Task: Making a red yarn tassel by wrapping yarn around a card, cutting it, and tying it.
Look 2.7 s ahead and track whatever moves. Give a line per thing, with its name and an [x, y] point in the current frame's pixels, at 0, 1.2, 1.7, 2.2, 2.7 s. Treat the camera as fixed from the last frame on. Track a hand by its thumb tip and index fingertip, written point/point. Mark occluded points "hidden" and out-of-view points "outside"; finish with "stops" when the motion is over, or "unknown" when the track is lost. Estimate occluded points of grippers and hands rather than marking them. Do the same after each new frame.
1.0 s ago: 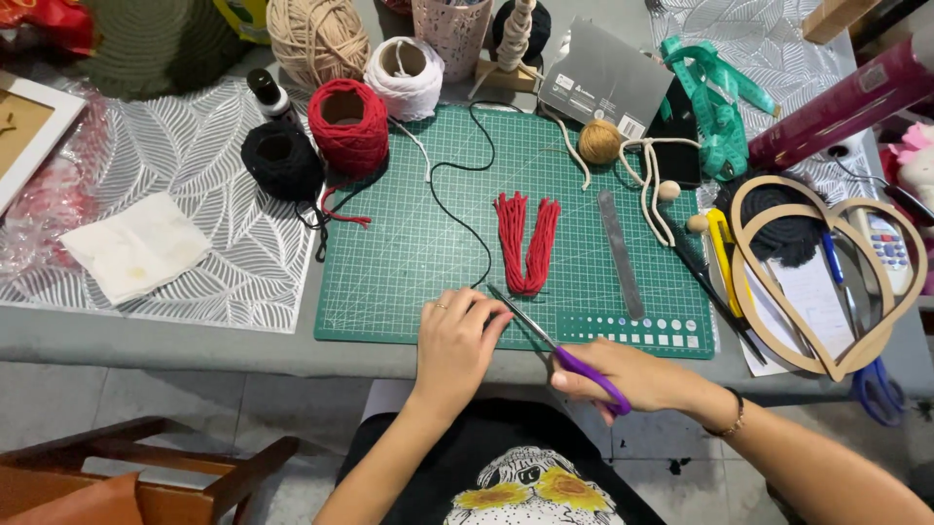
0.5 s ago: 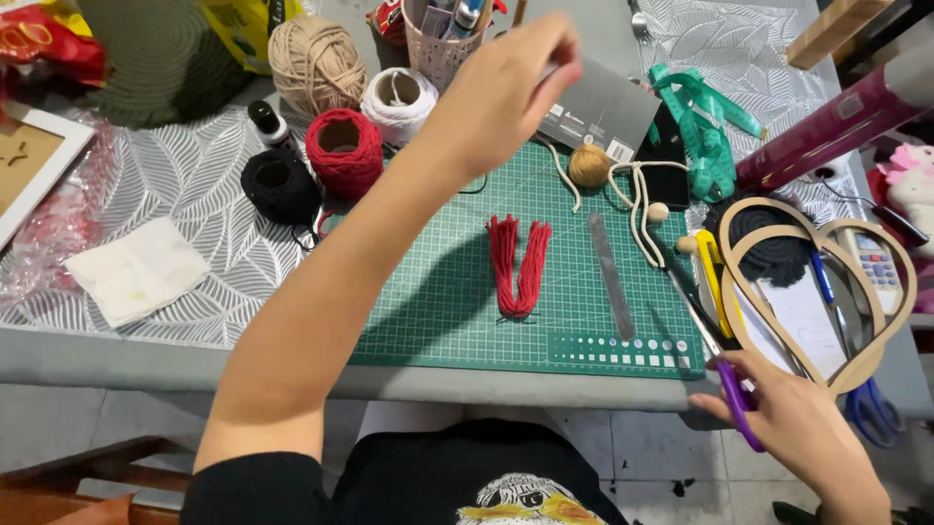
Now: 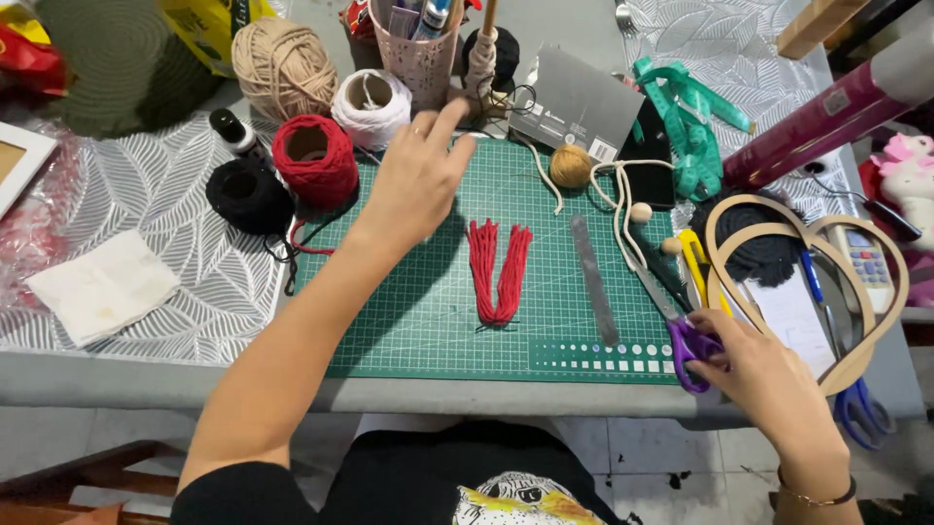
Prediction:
bundle of red yarn strands: [498, 283] [471, 314] [475, 311] [466, 314] [461, 312]
left hand: [432, 162]/[458, 151] [407, 322]/[372, 301] [463, 315]/[464, 313] [461, 318]/[456, 314] [444, 310]/[449, 315]
right hand: [695, 374]/[694, 329] [542, 321]/[541, 286] [487, 315]/[485, 314] [486, 304]/[490, 296] [468, 298]/[476, 300]

